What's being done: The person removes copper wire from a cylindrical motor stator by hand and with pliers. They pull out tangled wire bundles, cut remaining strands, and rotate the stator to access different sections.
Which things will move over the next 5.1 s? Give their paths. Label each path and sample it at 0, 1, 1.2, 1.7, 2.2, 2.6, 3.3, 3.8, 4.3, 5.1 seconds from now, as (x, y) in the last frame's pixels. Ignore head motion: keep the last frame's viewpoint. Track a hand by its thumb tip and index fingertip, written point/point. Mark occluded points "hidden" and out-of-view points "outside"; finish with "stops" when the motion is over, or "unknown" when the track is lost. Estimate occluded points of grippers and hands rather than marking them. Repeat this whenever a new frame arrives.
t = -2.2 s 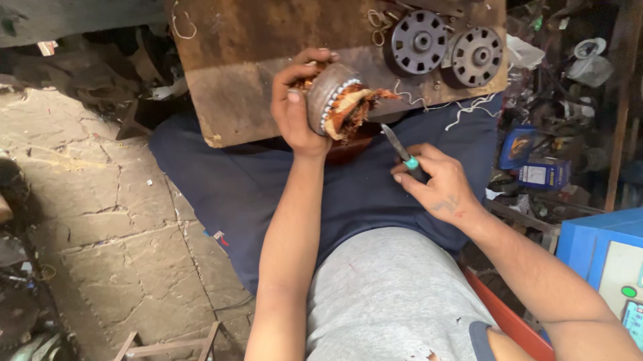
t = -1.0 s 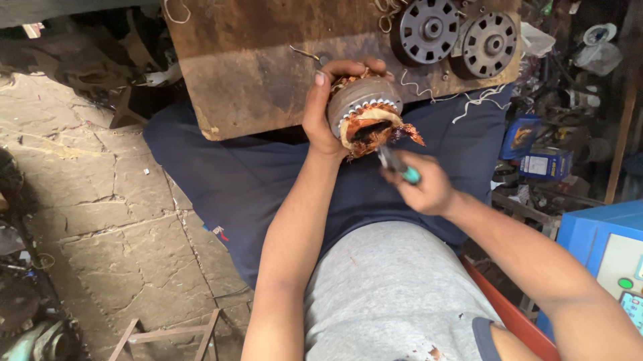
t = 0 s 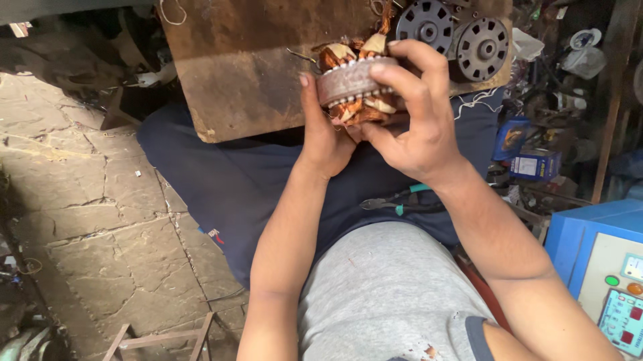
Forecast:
motor stator with copper windings: (357, 82) (342, 92) (333, 88) (339, 85) (339, 92) (341, 95) (348, 96) (332, 84) (332, 78) (363, 102)
left hand: (298, 77)/(368, 66) (325, 87)/(316, 61) (304, 79)/(316, 60) (293, 82)/(318, 56) (317, 89)/(321, 58) (336, 85)/(309, 49) (321, 82)/(320, 48) (314, 68)/(317, 44) (351, 93)/(291, 47) (346, 91)/(353, 40)
right hand: (362, 123)/(384, 74) (358, 120)/(369, 113) (362, 125)/(376, 120) (460, 89)/(474, 80) (358, 106)/(371, 96) (354, 130)/(373, 115) (361, 133)/(367, 125) (366, 89)/(364, 84) (360, 118)/(358, 113) (360, 162)/(395, 167)

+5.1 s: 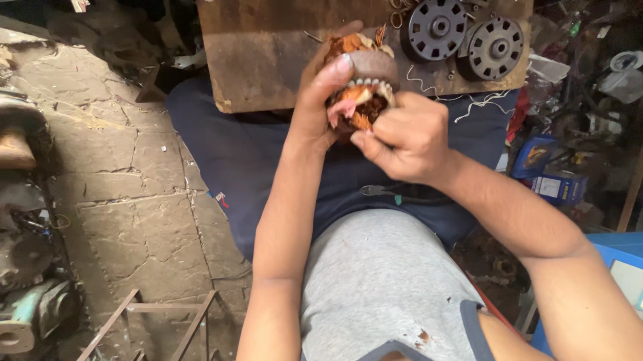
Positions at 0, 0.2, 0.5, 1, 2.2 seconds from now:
motor stator with copper windings: (362, 78) (362, 90) (315, 66) (297, 55) (328, 27)
left hand: (344, 65)/(359, 23) (354, 76)/(352, 31) (310, 63)/(279, 25) (329, 63)/(249, 12) outside/(315, 14)
right hand: (355, 136)/(390, 144) (359, 154)/(385, 151) (362, 130)/(371, 102) (318, 99)/(325, 86) (328, 50)/(327, 74)

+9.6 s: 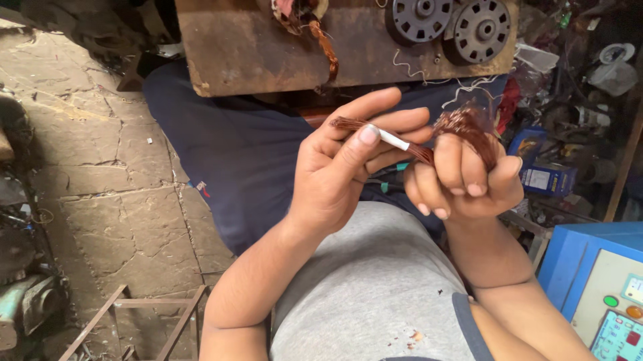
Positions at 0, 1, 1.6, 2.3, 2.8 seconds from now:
bundle of copper wire: (442, 155) (421, 204) (414, 192) (434, 188) (435, 195)
left hand: (366, 130)/(387, 99) (371, 141)/(391, 142) (378, 146)/(388, 151) (390, 166)/(397, 134) (396, 162)/(403, 140)
right hand: (524, 166)/(478, 195) (408, 271)/(438, 242) (406, 226)/(420, 218) (416, 207)/(448, 212) (435, 207)/(460, 211)

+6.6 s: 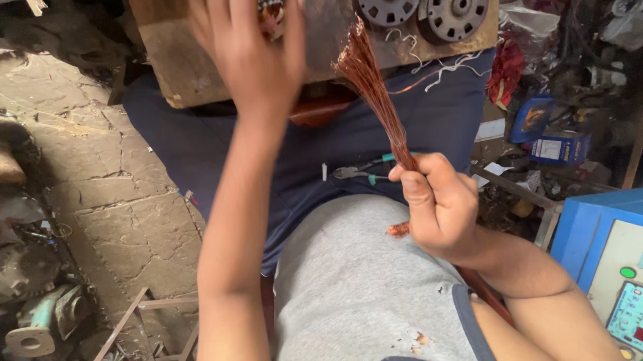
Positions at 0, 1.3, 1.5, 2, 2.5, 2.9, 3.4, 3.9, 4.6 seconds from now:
motor stator with copper windings: (269, 14) (218, 29) (210, 31) stops
bundle of copper wire: (402, 155) (384, 141) (383, 142) (359, 152) (365, 169) (371, 168) (391, 184) (406, 195) (406, 171)
left hand: (296, 26)/(273, 8) (243, 64)/(196, 32) (233, 60)/(183, 32) (336, 131)/(342, 115) (355, 158)/(339, 129) (337, 195)/(354, 134) (384, 217)/(388, 149) (385, 203)/(401, 171) (342, 145)/(377, 149)
right hand: (410, 172)/(400, 171) (413, 151)/(390, 183) (415, 151)/(392, 185) (401, 167)/(381, 208) (397, 180)/(384, 220) (398, 195)/(378, 200) (399, 206)/(389, 208) (427, 198)/(409, 196) (428, 169)/(397, 170)

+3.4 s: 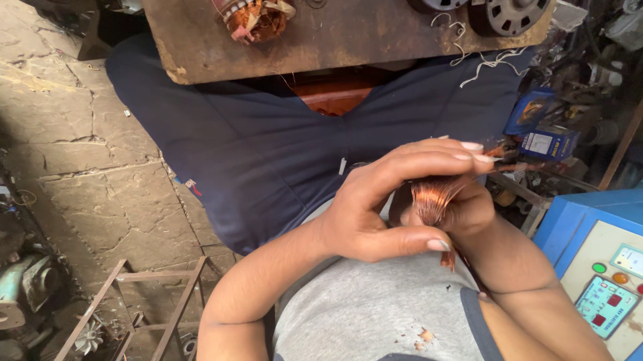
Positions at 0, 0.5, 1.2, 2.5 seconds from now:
bundle of copper wire: (434, 199) (449, 212) (459, 189) (358, 144)
left hand: (437, 244)/(450, 167) (439, 228)/(458, 192) (386, 152)/(425, 159) (303, 80)/(323, 69)
right hand: (431, 217)/(418, 217) (462, 210)/(443, 208) (479, 187)/(449, 187) (368, 135)/(364, 118)

